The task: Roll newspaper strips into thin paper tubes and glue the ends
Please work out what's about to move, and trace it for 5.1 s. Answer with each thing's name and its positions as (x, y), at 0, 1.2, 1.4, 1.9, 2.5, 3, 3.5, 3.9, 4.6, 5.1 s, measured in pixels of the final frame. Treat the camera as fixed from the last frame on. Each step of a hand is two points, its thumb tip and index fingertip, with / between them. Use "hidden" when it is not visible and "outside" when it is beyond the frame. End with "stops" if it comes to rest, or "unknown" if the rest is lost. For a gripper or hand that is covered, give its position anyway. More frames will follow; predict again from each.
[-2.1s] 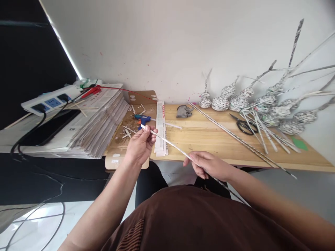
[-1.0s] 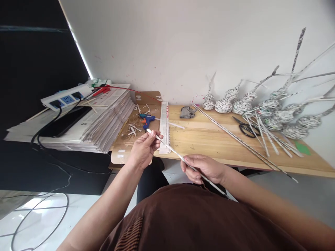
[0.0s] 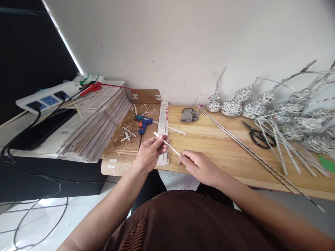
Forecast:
rolled newspaper tube: (191, 164) (188, 167) (189, 169) (184, 170) (180, 168) (184, 168) (187, 168) (188, 168) (183, 169) (183, 169)
left hand: (163, 137)/(166, 137) (162, 142)/(165, 140) (163, 142)/(165, 140) (160, 143)/(163, 142) (154, 141)/(157, 139) (151, 137)/(154, 138) (150, 135)/(153, 134) (151, 136)/(153, 136) (151, 138)/(154, 138) (152, 139)/(155, 139)
right hand: (181, 157)/(183, 166) (172, 155)/(175, 161) (173, 152)/(173, 164) (171, 154)/(172, 165) (176, 159)/(175, 173) (184, 164)/(184, 175) (193, 168)/(190, 184) (188, 170)/(187, 178) (178, 164)/(177, 175) (176, 157)/(178, 170)

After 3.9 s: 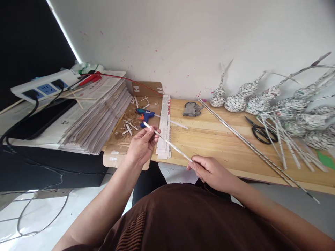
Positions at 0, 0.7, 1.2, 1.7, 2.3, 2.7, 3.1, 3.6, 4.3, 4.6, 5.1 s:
rolled newspaper tube: (191, 161) (186, 162) (186, 162) (186, 161) (185, 167) (182, 163) (182, 163) (181, 164) (178, 167) (175, 166) (167, 167)
left hand: (154, 128)/(156, 128) (155, 130)/(157, 131) (156, 131)/(158, 132) (156, 132)/(160, 131) (156, 133)/(159, 131) (154, 133)/(158, 132) (154, 134)/(157, 133) (155, 135)/(157, 133) (151, 135)/(153, 134) (150, 136)/(152, 135) (146, 140)/(147, 138)
right hand: (191, 162)/(190, 171) (181, 156)/(180, 167) (179, 150)/(181, 163) (174, 154)/(180, 160) (168, 146)/(169, 158) (166, 144)/(166, 158) (165, 144)/(165, 156) (164, 142)/(163, 156) (159, 145)/(160, 155) (149, 139)/(153, 135) (142, 133)/(149, 136)

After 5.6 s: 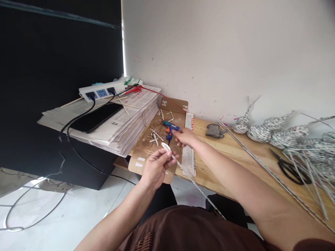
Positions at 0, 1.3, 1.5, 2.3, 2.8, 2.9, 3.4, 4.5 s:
rolled newspaper tube: (194, 183) (185, 177) (185, 176) (196, 180) (198, 183) (198, 183) (197, 182) (188, 184)
blue hot glue gun: (172, 128) (167, 121) (192, 125) (203, 151) (203, 152) (203, 152) (201, 154) (173, 128)
left hand: (171, 152)/(170, 152) (160, 149)/(160, 148) (162, 147)/(162, 146) (174, 147)/(172, 145) (175, 149)/(173, 146) (175, 149)/(173, 146) (174, 148)/(172, 146) (169, 157)/(166, 155)
right hand: (169, 131)/(174, 138) (171, 129)/(170, 129) (186, 135)/(185, 142) (196, 164)/(197, 167) (197, 165)/(196, 164) (197, 165)/(195, 163) (197, 166)/(195, 158) (171, 123)/(170, 135)

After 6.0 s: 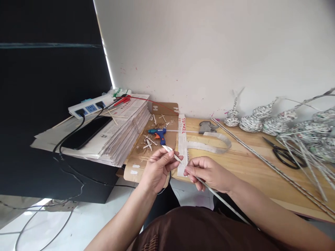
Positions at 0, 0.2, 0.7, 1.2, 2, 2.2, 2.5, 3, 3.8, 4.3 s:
rolled newspaper tube: (202, 182) (205, 180) (211, 181) (218, 181) (229, 188) (232, 190) (239, 188) (242, 192) (305, 175) (291, 171)
left hand: (174, 153)/(172, 152) (176, 153)/(174, 154) (182, 155)/(180, 155) (185, 154)/(183, 155) (197, 156)/(195, 155) (198, 157)/(197, 156) (196, 155)/(193, 154) (197, 153)/(196, 152) (190, 147)/(190, 154) (197, 147)/(200, 140)
right hand: (186, 167)/(187, 176) (188, 171)/(193, 176) (196, 169)/(196, 180) (202, 173)/(203, 182) (216, 175)/(213, 191) (218, 177)/(215, 193) (223, 180)/(222, 189) (232, 184)/(225, 199) (271, 153)/(263, 150) (250, 145)/(247, 145)

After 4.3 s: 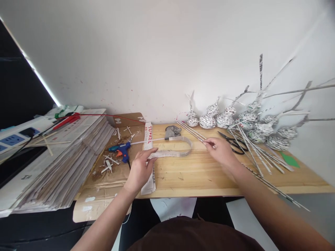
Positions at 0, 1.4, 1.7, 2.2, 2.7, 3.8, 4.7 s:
newspaper strip: (190, 146) (186, 164) (187, 173) (189, 169) (188, 164) (180, 171) (177, 171)
newspaper strip: hidden (181, 147) (181, 154) (173, 158) (170, 212) hidden hidden
left hand: (155, 157)/(158, 149) (170, 182)/(171, 182) (172, 158)/(170, 148) (174, 163)/(173, 165) (168, 212)/(172, 205) (170, 136)/(170, 137) (171, 138)/(174, 139)
right hand: (205, 143)/(203, 143) (182, 137)/(182, 136) (178, 140)/(179, 138) (187, 131)/(187, 137) (191, 127)/(191, 132) (171, 151)/(176, 157) (165, 128)/(169, 132)

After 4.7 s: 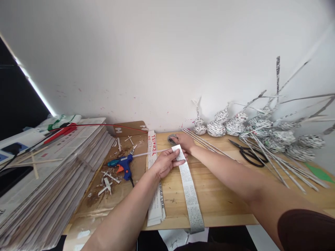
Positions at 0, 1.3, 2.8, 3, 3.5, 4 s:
left hand: (180, 151)/(183, 151) (183, 152)/(187, 154) (184, 153)/(188, 155) stops
right hand: (171, 137)/(175, 142) (182, 151)/(179, 154) (182, 150)/(180, 152) (181, 151)/(181, 153) (184, 145)/(180, 147) (171, 141)/(172, 143)

